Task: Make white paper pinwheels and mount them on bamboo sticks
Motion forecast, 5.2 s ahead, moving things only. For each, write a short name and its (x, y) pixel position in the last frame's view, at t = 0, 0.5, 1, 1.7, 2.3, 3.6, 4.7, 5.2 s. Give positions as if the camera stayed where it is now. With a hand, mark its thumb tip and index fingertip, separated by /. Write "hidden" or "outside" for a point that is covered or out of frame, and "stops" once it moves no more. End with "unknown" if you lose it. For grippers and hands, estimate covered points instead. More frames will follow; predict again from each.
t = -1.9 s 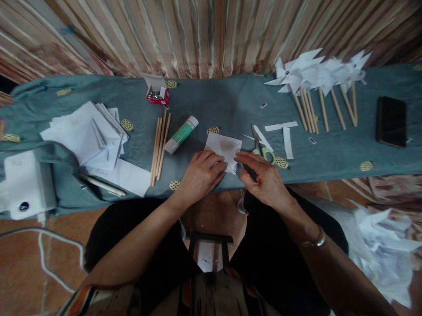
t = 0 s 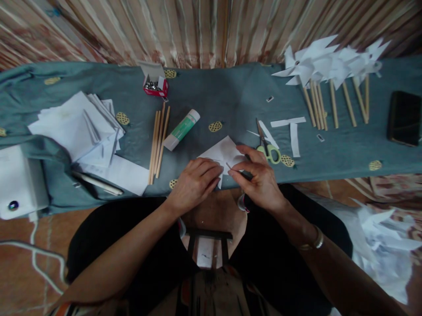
white paper pinwheel sheet: (224, 160) (224, 159) (224, 159) (224, 159) (224, 158) (221, 162) (218, 167) (217, 166)
left hand: (220, 179)/(224, 171) (220, 179)/(228, 169) (220, 179)/(228, 169) (220, 179)/(228, 169) (220, 180)/(227, 170) (203, 165)/(210, 159) (203, 177)/(211, 173) (206, 176)/(212, 173)
right hand: (230, 171)/(230, 174) (230, 170)/(231, 174) (230, 169)/(231, 173) (230, 168)/(232, 173) (234, 171)/(220, 167) (244, 171)/(231, 164) (236, 176)/(230, 180) (226, 173)/(224, 175)

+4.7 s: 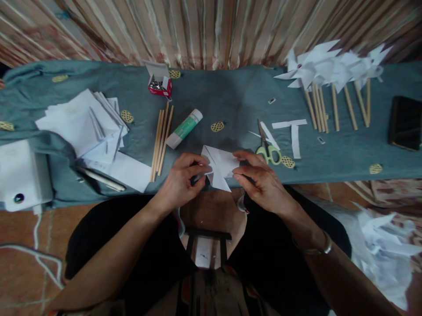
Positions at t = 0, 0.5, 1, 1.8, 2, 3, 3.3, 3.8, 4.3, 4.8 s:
left hand: (204, 175)/(212, 172) (207, 174)/(213, 172) (209, 177)/(218, 171) (210, 179)/(219, 173) (210, 179)/(219, 173) (211, 182)/(221, 173) (211, 181)/(221, 172) (208, 183)/(222, 175) (221, 185)/(220, 174) (225, 185)/(223, 174)
right hand: (236, 175)/(231, 179) (227, 172)/(225, 174) (224, 170)/(225, 173) (223, 171)/(224, 171) (222, 172)/(223, 173) (227, 172)/(220, 173) (230, 177)/(219, 175) (229, 178)/(220, 174) (228, 179)/(217, 173) (242, 158)/(237, 155)

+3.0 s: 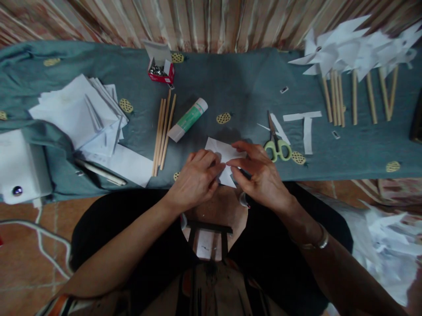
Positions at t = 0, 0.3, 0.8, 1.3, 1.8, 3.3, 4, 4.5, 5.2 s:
left hand: (216, 177)/(225, 168) (215, 177)/(226, 167) (212, 179)/(227, 170) (227, 181)/(225, 169) (231, 181)/(228, 170) (228, 180)/(225, 173) (228, 182)/(226, 171) (227, 179)/(228, 171) (221, 176)/(226, 166)
right hand: (233, 167)/(225, 168) (236, 173)/(224, 170) (235, 174)/(224, 169) (233, 174)/(222, 168) (249, 153)/(244, 149) (218, 143)/(213, 140) (232, 138)/(229, 144) (226, 144)/(221, 137) (218, 144)/(212, 141)

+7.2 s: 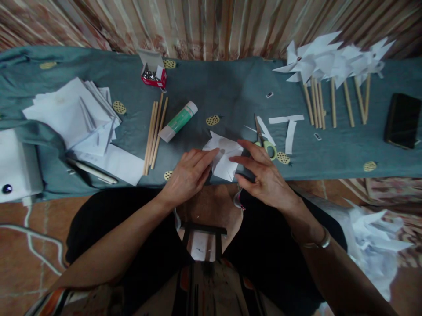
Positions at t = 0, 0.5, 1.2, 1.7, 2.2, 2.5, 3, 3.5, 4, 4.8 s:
left hand: (209, 167)/(221, 151) (218, 175)/(223, 173) (219, 180)/(225, 178) (218, 181)/(223, 178) (218, 181)/(223, 176) (219, 182)/(223, 175) (221, 182)/(223, 175) (219, 181)/(226, 175) (220, 180)/(225, 174) (217, 184)/(222, 173)
right hand: (236, 174)/(227, 162) (236, 177)/(225, 166) (229, 165)/(224, 164) (228, 163)/(229, 155) (228, 161)/(229, 155) (229, 161)/(229, 155) (228, 161)/(228, 154) (232, 169)/(222, 166) (233, 174)/(222, 166) (232, 162)/(226, 156)

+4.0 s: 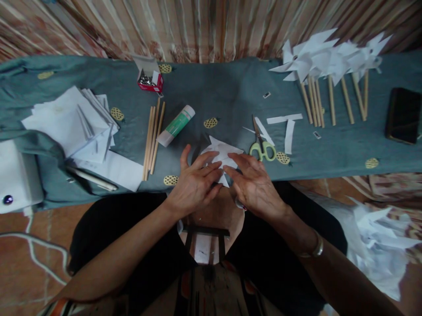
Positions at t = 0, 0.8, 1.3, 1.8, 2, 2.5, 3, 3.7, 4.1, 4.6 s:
right hand: (234, 177)/(222, 169) (232, 165)/(226, 159) (231, 163)/(226, 155) (230, 163)/(226, 155) (229, 163)/(225, 156) (228, 167)/(216, 166) (231, 168)/(216, 164) (236, 152)/(233, 142) (236, 152)/(232, 151) (232, 157)/(224, 160)

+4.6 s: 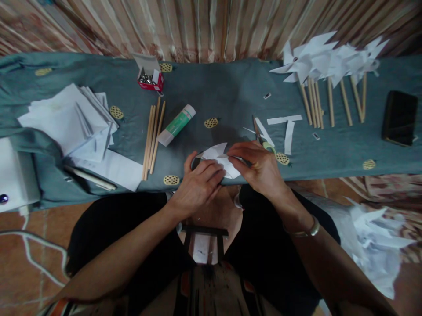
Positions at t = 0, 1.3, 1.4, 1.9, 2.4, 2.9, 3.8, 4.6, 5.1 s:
left hand: (220, 183)/(227, 175) (214, 175)/(218, 171) (216, 175)/(218, 172) (218, 174)/(221, 170) (216, 174)/(220, 165) (218, 173)/(218, 161) (213, 165)/(217, 157) stops
right hand: (232, 157)/(225, 160) (241, 184)/(230, 175) (239, 184)/(229, 177) (236, 173)/(229, 174) (230, 166)/(226, 161) (229, 164)/(226, 161) (226, 162)/(224, 159) stops

